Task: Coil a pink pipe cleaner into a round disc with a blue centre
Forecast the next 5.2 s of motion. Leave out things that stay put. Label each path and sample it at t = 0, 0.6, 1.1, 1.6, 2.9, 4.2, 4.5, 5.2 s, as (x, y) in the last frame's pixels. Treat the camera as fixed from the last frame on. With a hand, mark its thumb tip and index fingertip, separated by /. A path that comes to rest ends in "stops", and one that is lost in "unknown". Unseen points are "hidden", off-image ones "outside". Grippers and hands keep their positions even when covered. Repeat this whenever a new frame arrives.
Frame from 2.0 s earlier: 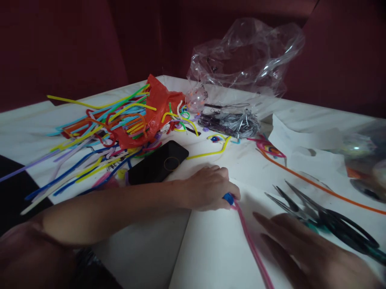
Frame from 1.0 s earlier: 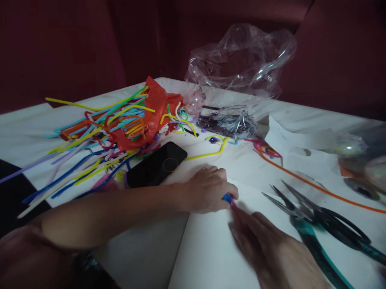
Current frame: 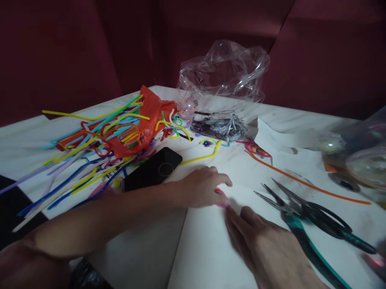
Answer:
pink pipe cleaner coil with blue centre: (221, 197) (219, 198) (218, 197) (208, 213) (206, 215) (205, 216) (205, 219) (207, 218)
left hand: (226, 199)/(227, 186) (229, 188)/(212, 184) (229, 185)/(224, 181) unknown
right hand: (234, 220)/(228, 214) (242, 218)/(229, 212) (241, 220)/(230, 215) (234, 234)/(221, 229) (238, 240)/(222, 235) (237, 242)/(224, 237) (240, 243)/(222, 233) (240, 246)/(220, 229)

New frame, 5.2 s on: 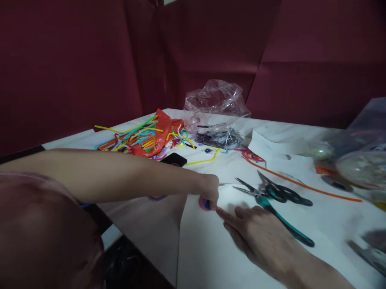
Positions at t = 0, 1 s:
left hand: (218, 212)/(211, 201) (228, 196)/(222, 195)
right hand: (231, 222)/(216, 212) (227, 224)/(219, 226)

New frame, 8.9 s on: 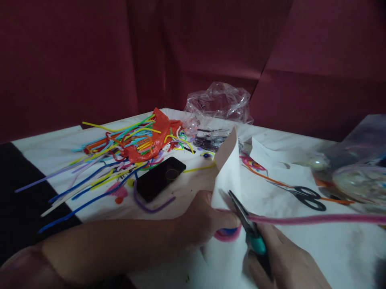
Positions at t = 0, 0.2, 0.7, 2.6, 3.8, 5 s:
pink pipe cleaner coil with blue centre: (228, 231) (228, 231) (227, 229) (218, 214) (203, 223) (200, 220)
white paper sheet: (227, 197) (227, 193) (230, 192) (233, 241) (217, 245) (217, 245)
green-handled pliers: (252, 233) (252, 233) (252, 231) (302, 214) stops
left hand: (249, 223)/(248, 210) (247, 223)/(252, 205) (244, 225)/(252, 213) (236, 215)/(239, 195) (206, 235)/(200, 223) (190, 262)/(196, 226)

